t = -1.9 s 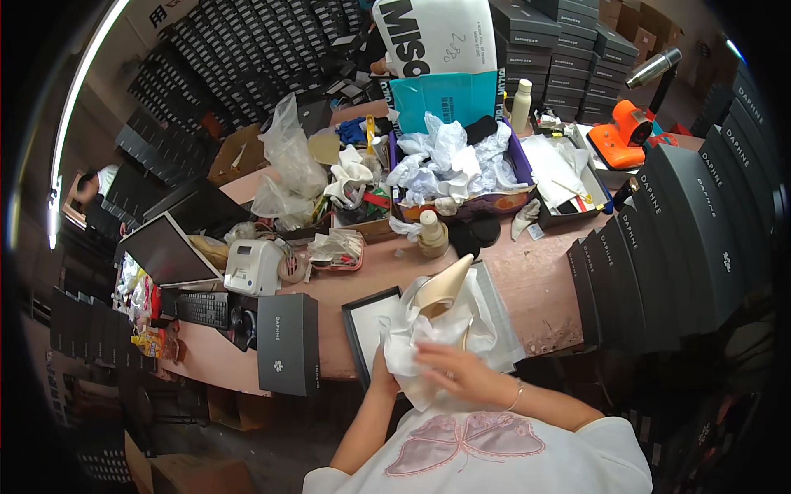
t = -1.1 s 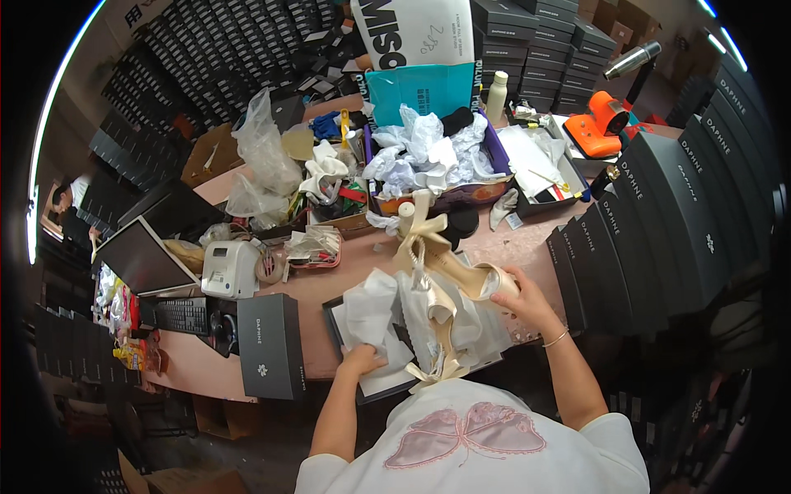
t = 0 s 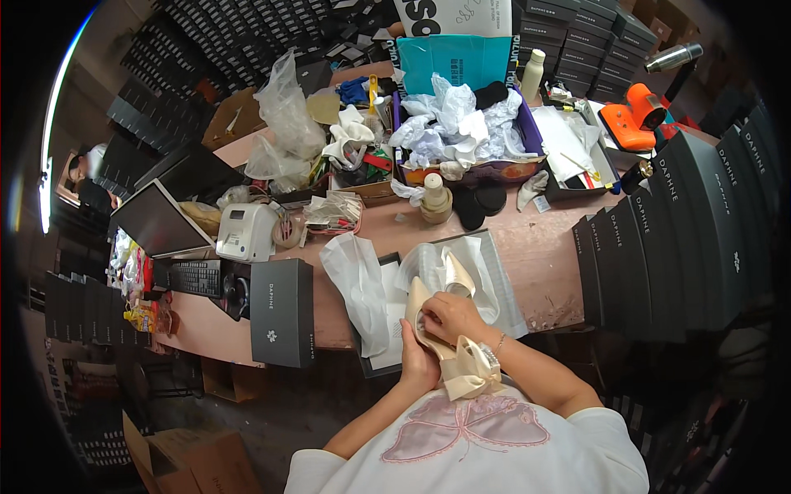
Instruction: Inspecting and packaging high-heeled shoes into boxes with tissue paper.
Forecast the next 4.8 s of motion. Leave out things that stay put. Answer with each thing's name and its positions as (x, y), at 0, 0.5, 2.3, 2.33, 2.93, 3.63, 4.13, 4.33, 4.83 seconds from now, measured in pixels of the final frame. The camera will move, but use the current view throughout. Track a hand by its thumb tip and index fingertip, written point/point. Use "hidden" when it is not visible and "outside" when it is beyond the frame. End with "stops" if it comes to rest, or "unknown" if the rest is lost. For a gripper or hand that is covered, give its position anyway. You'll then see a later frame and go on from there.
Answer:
cream high-heeled shoe with bow: (442, 343) (450, 341) (472, 326) (469, 323) (457, 320) (457, 322) (447, 338) (444, 346) (414, 345)
left hand: (399, 319)/(432, 309) (410, 312)/(443, 306) (436, 309)/(461, 307) (435, 308)/(460, 306) (422, 304)/(452, 301) (414, 308)/(436, 301) (400, 281)/(396, 277) (388, 284)/(399, 279) (381, 318)/(416, 317)
right hand: (427, 322)/(430, 313) (441, 327)/(441, 308) (463, 323)/(461, 317) (463, 322)/(462, 316) (476, 321)/(476, 320) (408, 303)/(416, 312) (390, 328)/(384, 303) (387, 328)/(388, 306) (435, 354)/(427, 356)

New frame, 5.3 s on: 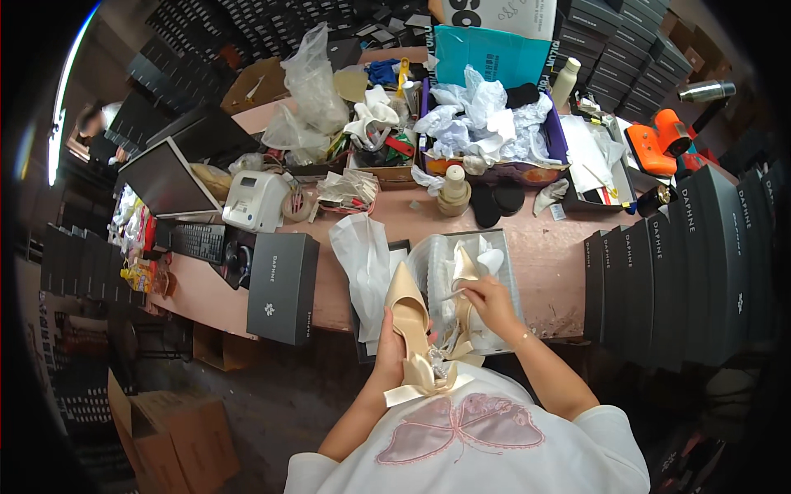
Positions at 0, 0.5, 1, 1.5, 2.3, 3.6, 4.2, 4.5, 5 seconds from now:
cream high-heeled shoe with bow: (412, 333) (440, 329) (439, 323) (450, 345) (444, 327) (538, 303) (582, 274) (519, 274) (498, 304)
cream high-heeled shoe with bow: (465, 278) (465, 278) (465, 278) (465, 278) (465, 278) (482, 289) (487, 253) (479, 273) (449, 302)
small white toe insert: (450, 295) (435, 299) (453, 307) (432, 310) (467, 309) hidden hidden hidden hidden
left hand: (386, 308)/(419, 308) (421, 301)/(443, 298) (425, 303)/(447, 304) (428, 309)/(444, 303) (430, 305)/(455, 310) (468, 317)/(477, 296) (480, 290)/(488, 277) (469, 305)/(476, 295) (439, 332)/(449, 321)
right hand: (466, 294)/(464, 289) (441, 308)/(446, 294) (463, 311)/(459, 291) (433, 309)/(428, 270) (470, 320)/(470, 295) (545, 321)/(543, 297) (569, 307)/(563, 293) (516, 322)/(506, 319) (484, 349)/(478, 341)

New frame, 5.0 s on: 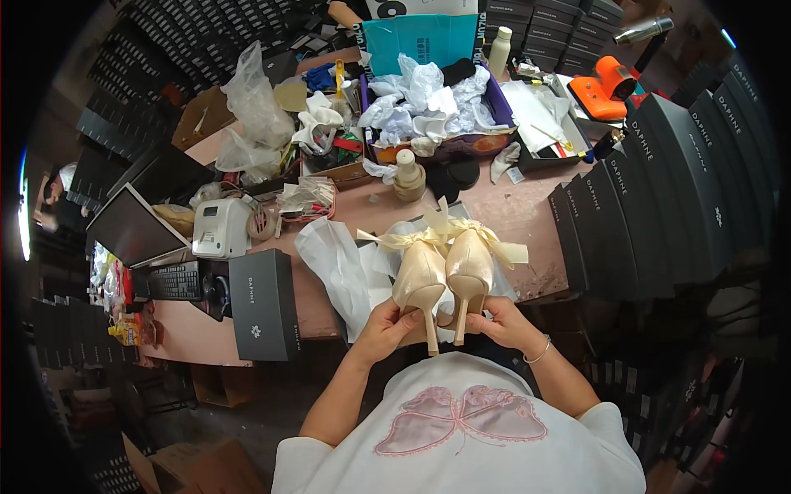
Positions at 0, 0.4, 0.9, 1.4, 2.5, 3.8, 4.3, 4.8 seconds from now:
cream high-heeled shoe with bow: (470, 272) (498, 248) (504, 286) (490, 309) (534, 350) (529, 345) (466, 275) (419, 305)
cream high-heeled shoe with bow: (419, 279) (443, 261) (447, 250) (452, 237) stops
left hand: (418, 312)/(426, 300) (454, 282)/(435, 263) (509, 289)/(497, 260) (502, 325)/(485, 285) (533, 377)/(523, 375) (530, 369)/(518, 373) (492, 336)/(478, 324) (475, 343)/(471, 332)
right hand: (466, 318)/(459, 312) (508, 290)/(499, 289) (528, 303)/(512, 305) (551, 319)/(546, 306) (538, 369)/(533, 356) (534, 355)/(526, 351) (532, 315)/(525, 286) (473, 314)/(465, 286)

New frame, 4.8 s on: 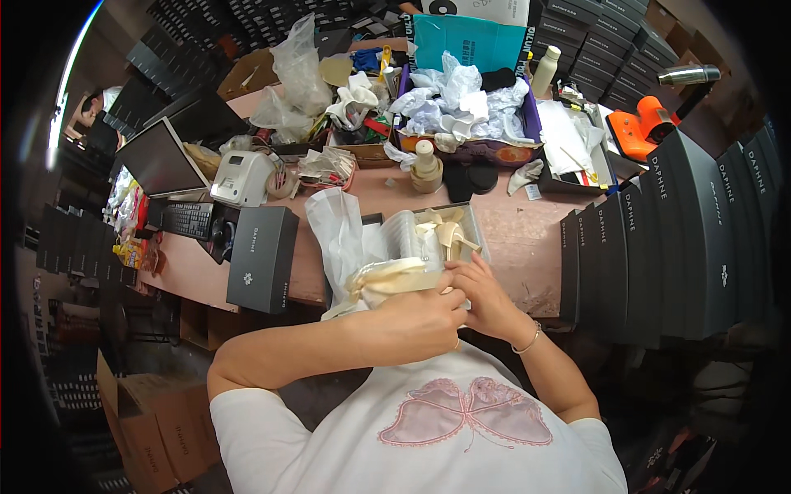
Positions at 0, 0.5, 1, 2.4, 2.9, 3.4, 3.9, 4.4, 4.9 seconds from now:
cream high-heeled shoe with bow: (395, 282) (482, 235) (463, 254) (377, 270) (394, 262) (391, 261) (377, 278) (371, 284) (359, 268)
small off-white wiping cloth: (524, 175) (524, 175) (524, 175) (524, 175) (529, 181) (448, 255) (452, 270) (441, 281) (515, 237)
left hand: (439, 333)/(439, 322) (455, 310)/(457, 295) (451, 311)/(446, 273) (394, 258)/(398, 249) (429, 254)/(421, 244) (432, 262)/(430, 249) (435, 286)/(426, 258) (427, 291)/(427, 271) (405, 256)/(397, 241)
right hand: (449, 309)/(447, 278) (476, 285)/(491, 272) (465, 305)/(466, 289) (554, 281)/(537, 277) (522, 193)/(522, 191) (462, 255)/(457, 246) (446, 279)/(450, 281) (441, 274)/(421, 269) (519, 218)/(520, 218)

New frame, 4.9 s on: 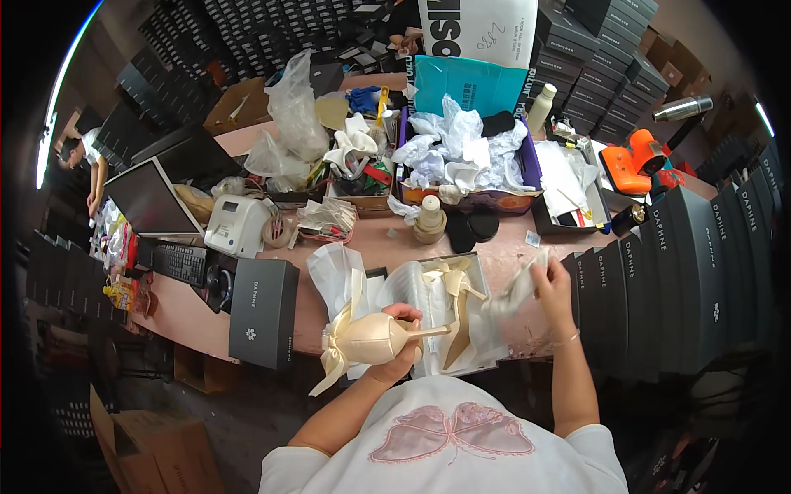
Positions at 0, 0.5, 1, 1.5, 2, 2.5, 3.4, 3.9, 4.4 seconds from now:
cream high-heeled shoe with bow: (374, 338) (379, 330) (388, 319) (443, 344) (467, 361) (483, 337) (436, 395) (464, 348) (493, 354)
white translucent shoe bag: (336, 274) (336, 274) (336, 274) (336, 274) (336, 274) (345, 295) (343, 271) (405, 295) (435, 301)
small off-white wiping cloth: (517, 287) (512, 255) stops
left hand: (419, 325)/(410, 310) (414, 344)/(419, 330) (358, 336)/(343, 315) (397, 361)/(408, 358) (392, 346)/(395, 338) (327, 253)/(327, 254) (350, 319)/(361, 294) (366, 330)/(369, 318) (451, 366)/(464, 347)
right hand: (524, 275)/(525, 273) (462, 353)/(453, 297) (427, 362)/(430, 334) (487, 353)/(458, 347) (513, 358)/(478, 356) (542, 355)/(507, 342) (501, 408)/(474, 371) (510, 343)/(475, 341) (523, 356)/(491, 341)

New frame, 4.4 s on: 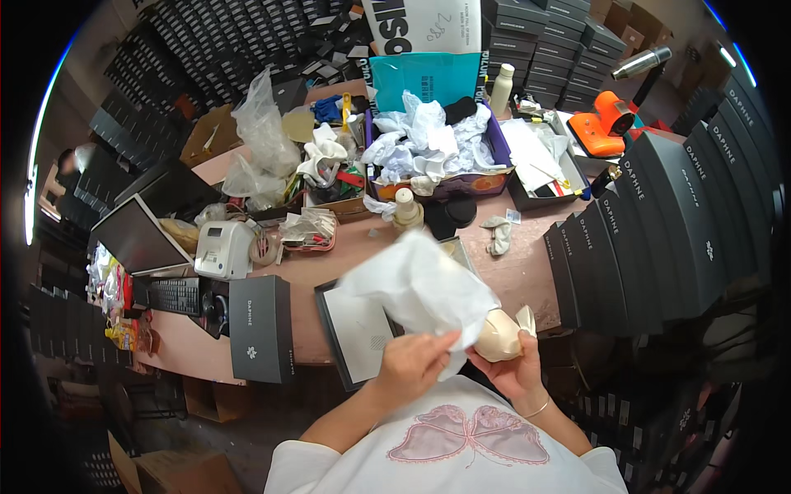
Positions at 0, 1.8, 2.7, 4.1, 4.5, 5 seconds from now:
cream high-heeled shoe with bow: hidden (498, 356) (484, 322) (454, 330) (454, 318) (434, 369)
white translucent shoe bag: (420, 287) (521, 258) stops
white translucent shoe bag: hidden (449, 286) (422, 293) (468, 311) (470, 305) (449, 318)
left hand: (445, 348)/(454, 326) (434, 265)/(429, 247) (398, 324)/(393, 308) (441, 336)/(439, 326) (428, 337)/(430, 333) (395, 338)/(428, 338)
right hand: (519, 328)/(485, 319) (518, 390)/(519, 342) (518, 310)/(495, 310) (462, 347)/(470, 331) (499, 307)/(501, 283) (444, 349)/(424, 340)

